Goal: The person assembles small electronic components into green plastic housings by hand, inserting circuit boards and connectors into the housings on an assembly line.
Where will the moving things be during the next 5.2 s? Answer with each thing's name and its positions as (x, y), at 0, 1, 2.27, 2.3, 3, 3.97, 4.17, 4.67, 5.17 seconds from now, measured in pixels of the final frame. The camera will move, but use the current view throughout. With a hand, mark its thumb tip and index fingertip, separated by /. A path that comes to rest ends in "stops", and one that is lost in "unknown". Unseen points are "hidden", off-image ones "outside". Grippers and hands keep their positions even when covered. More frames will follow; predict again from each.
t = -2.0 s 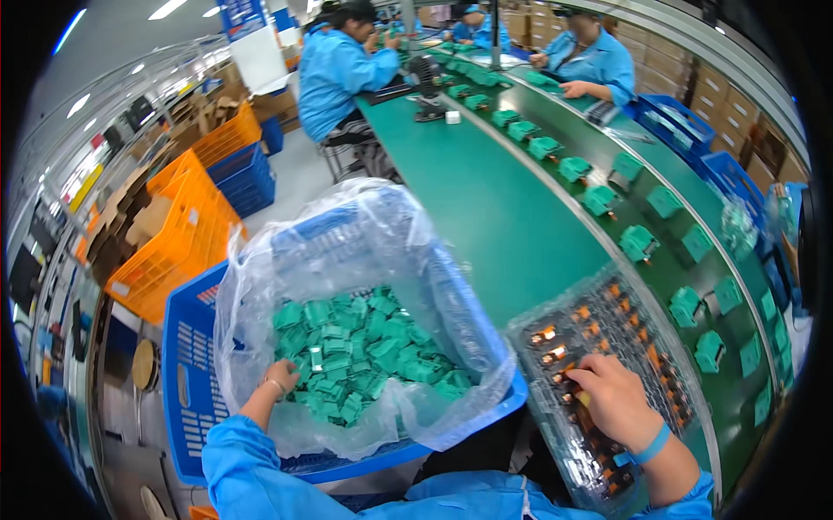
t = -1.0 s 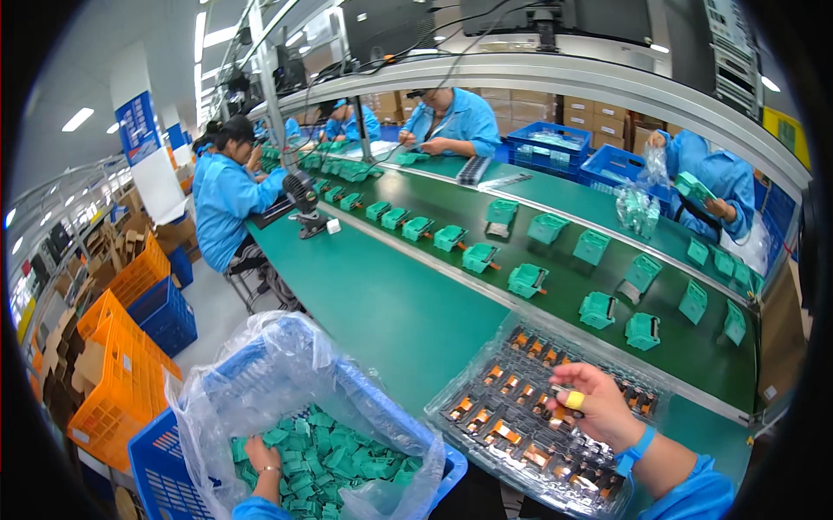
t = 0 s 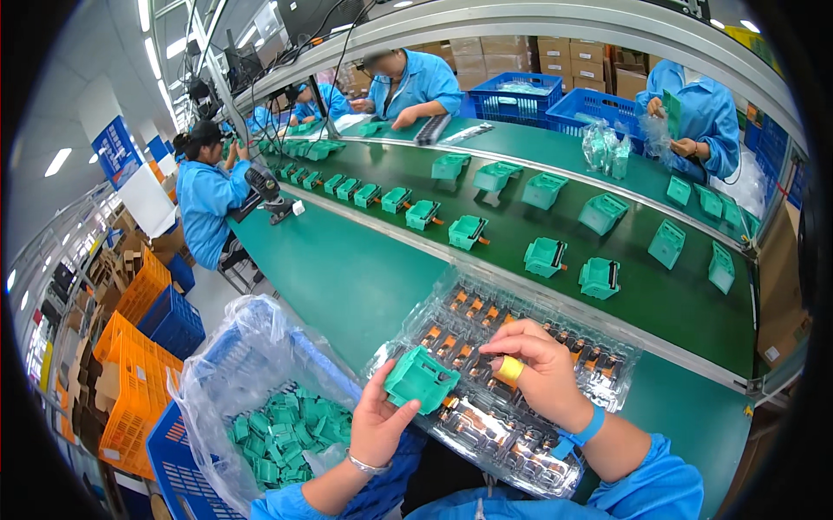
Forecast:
green plastic housing: (420, 380) (444, 398) (615, 358) (621, 343) (662, 306) (639, 304) stops
green plastic housing: hidden hidden hidden hidden hidden hidden hidden (249, 460) (382, 423)
black component with orange ribbon cable: (496, 363) (467, 382) (639, 343) (646, 335) (678, 306) (654, 303) stops
black component with orange ribbon cable: hidden hidden hidden hidden hidden (443, 395) (430, 392) (473, 382) (431, 430)
left hand: (417, 404)/(398, 365) (445, 423)/(428, 379) (431, 427)/(412, 391) (427, 423)/(410, 389) (378, 401)/(361, 374) (226, 472)/(226, 470) (266, 478)/(253, 469) (247, 466)/(239, 457) (363, 420)/(355, 391)
right hand: (494, 361)/(487, 346) (471, 394)/(476, 376) (642, 368)/(642, 356) (653, 350)/(655, 341) (671, 314)/(674, 307) (455, 406)/(447, 386) (443, 403)/(443, 389) (469, 392)/(477, 374) (435, 442)/(430, 429)

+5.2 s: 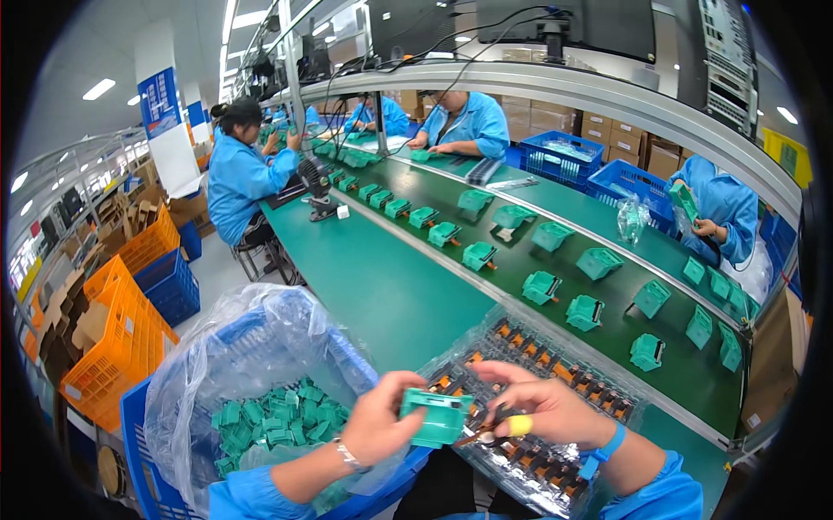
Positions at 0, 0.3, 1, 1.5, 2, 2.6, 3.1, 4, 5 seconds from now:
green plastic housing: (435, 417) (481, 383) (463, 379) (480, 395) (489, 405) (500, 414) (534, 456) (658, 370) (650, 365)
black component with orange ribbon cable: (496, 420) (513, 392) (538, 379) (529, 384) (519, 392) (525, 404) (569, 441) (672, 372) (663, 366)
left hand: (416, 412)/(416, 384) (473, 398)/(461, 368) (457, 396)/(464, 382) (477, 417)/(471, 394) (488, 426)/(484, 405) (496, 438)/(491, 418) (506, 473)/(508, 433) (486, 435)/(486, 416) outside/(339, 518)
right hand: (499, 430)/(494, 419) (509, 405)/(509, 405) (539, 382)/(539, 374) (534, 400)/(539, 388) (525, 404)/(527, 391) (527, 414)/(530, 402) (579, 448)/(564, 422) (675, 370)/(680, 366) (460, 413)/(466, 399)

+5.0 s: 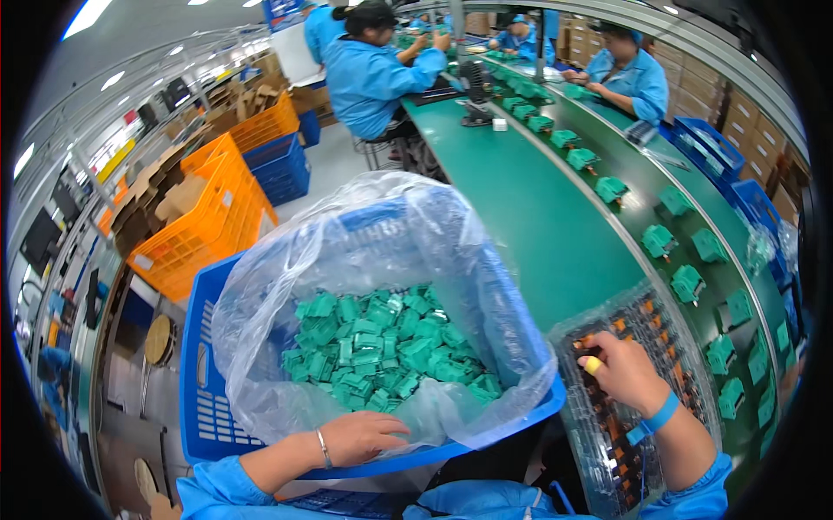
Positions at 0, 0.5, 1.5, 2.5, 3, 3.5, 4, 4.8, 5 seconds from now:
green plastic housing: hidden hidden (381, 317) (608, 380) (579, 374) (590, 384) (606, 381) (605, 384) (606, 389)
black component with orange ribbon cable: (584, 348) (618, 365) (651, 399) (663, 385) (686, 378) (664, 404) (644, 402) (676, 410) (669, 410)
left hand: (380, 446)/(404, 437) (362, 338)/(367, 319) (367, 312)/(369, 307) (605, 387)/(606, 355) (584, 380)/(577, 355) (593, 402)/(588, 364) (602, 412)/(596, 373) (600, 405)/(595, 382) (600, 420)/(594, 395)
right hand: (585, 361)/(593, 348) (616, 374)/(626, 364) (655, 405)/(654, 396) (666, 384)/(655, 380) (684, 383)/(684, 368) (658, 418)/(665, 402) (640, 419)/(635, 408) (668, 422)/(676, 411) (661, 427)/(670, 415)

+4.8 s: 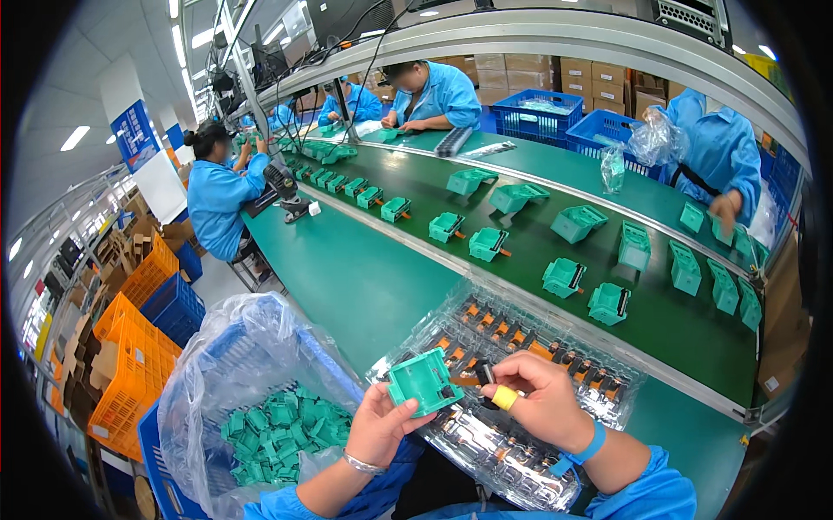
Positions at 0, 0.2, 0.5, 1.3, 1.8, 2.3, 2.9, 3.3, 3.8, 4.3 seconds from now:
green plastic housing: (424, 382) (430, 386) (439, 397) (448, 411) (479, 424) (613, 370) (646, 318) (623, 319) stops
black component with orange ribbon cable: (487, 377) (480, 380) (476, 384) (477, 399) (511, 411) (636, 356) (661, 319) (639, 318) stops
left hand: (414, 403)/(407, 385) (427, 415)/(411, 396) (443, 429)/(424, 407) (453, 446)/(430, 423) (467, 463)/(443, 422) (440, 438)/(423, 405) (277, 418)/(264, 399) (271, 451)/(264, 443) (249, 469)/(243, 464) (292, 459)/(278, 448)
right hand: (488, 390)/(493, 377) (485, 397)/(491, 382) (480, 401)/(488, 388) (476, 410)/(483, 395) (518, 425)/(520, 408) (637, 375)/(643, 368) (657, 318)/(662, 320) (497, 446)/(485, 429) (422, 399)/(404, 384) (427, 400)/(404, 388)

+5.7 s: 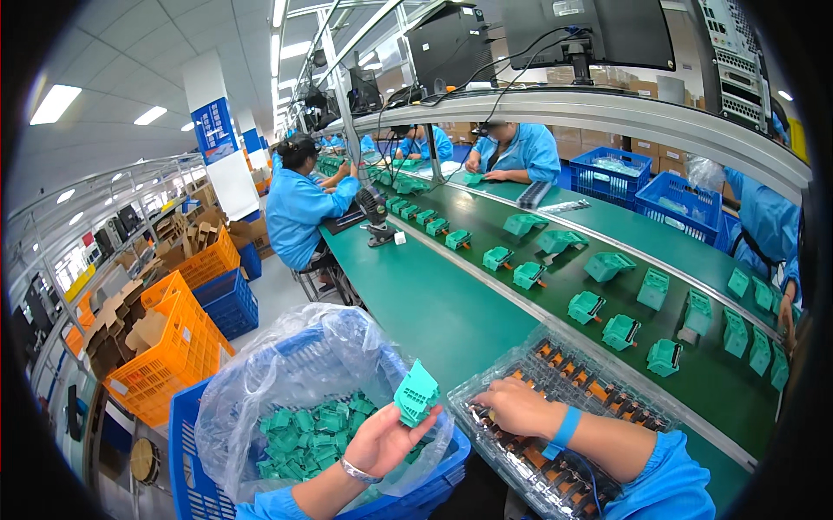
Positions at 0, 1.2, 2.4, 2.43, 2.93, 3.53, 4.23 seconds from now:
green plastic housing: (416, 394) (467, 394) (487, 406) (494, 407) (549, 439) (532, 410) (536, 416)
black component with orange ribbon cable: (479, 408) (493, 418) (543, 390) (545, 393) (551, 427) (571, 401) (586, 402)
left hand: (405, 416)/(422, 393) (475, 430)/(448, 378) (473, 418)/(465, 389) (481, 421)/(472, 390) (520, 438)/(536, 430) (512, 426)/(517, 410) (523, 439)/(508, 403)
right hand: (497, 409)/(482, 403) (494, 453)/(506, 430) (555, 400)/(545, 389) (556, 404)/(546, 391) (562, 421)/(550, 416) (571, 403)/(578, 361) (580, 413)/(580, 394)

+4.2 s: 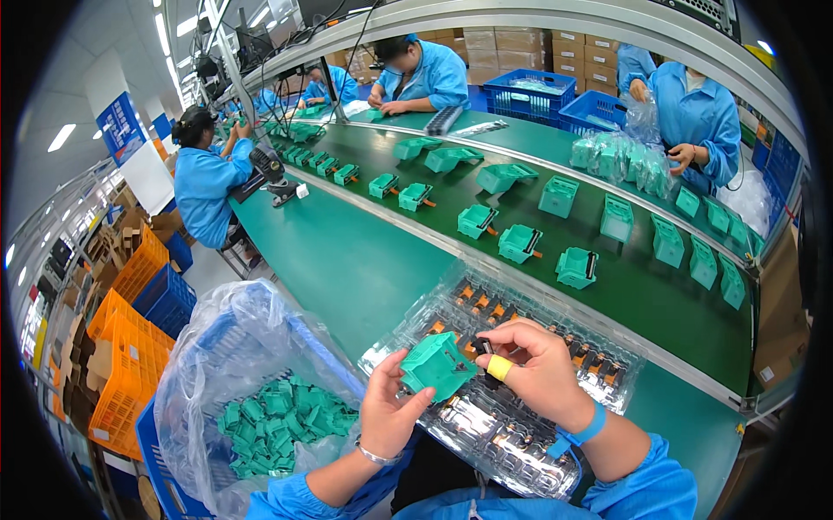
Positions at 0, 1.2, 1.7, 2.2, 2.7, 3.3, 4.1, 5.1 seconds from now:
green plastic housing: (437, 367) (460, 391) (596, 327) (623, 286) stops
black component with orange ribbon cable: (484, 351) (488, 381) (620, 323) (638, 290) stops
clear plastic tray: (502, 377) (502, 377) (502, 377) (502, 377) (518, 380) (530, 355) hidden (644, 488)
left hand: (433, 393)/(406, 352) (458, 420)/(436, 373) (456, 420)/(433, 371) (401, 376)/(382, 349) (397, 369)/(381, 344) (397, 350)/(402, 342) (632, 461)/(666, 426) (595, 393)/(600, 360)
right hand: (486, 361)/(482, 338) (486, 387)/(491, 367) (607, 331)/(615, 323) (629, 287)/(634, 289) (652, 309)/(649, 313) (631, 461)/(647, 431) unknown

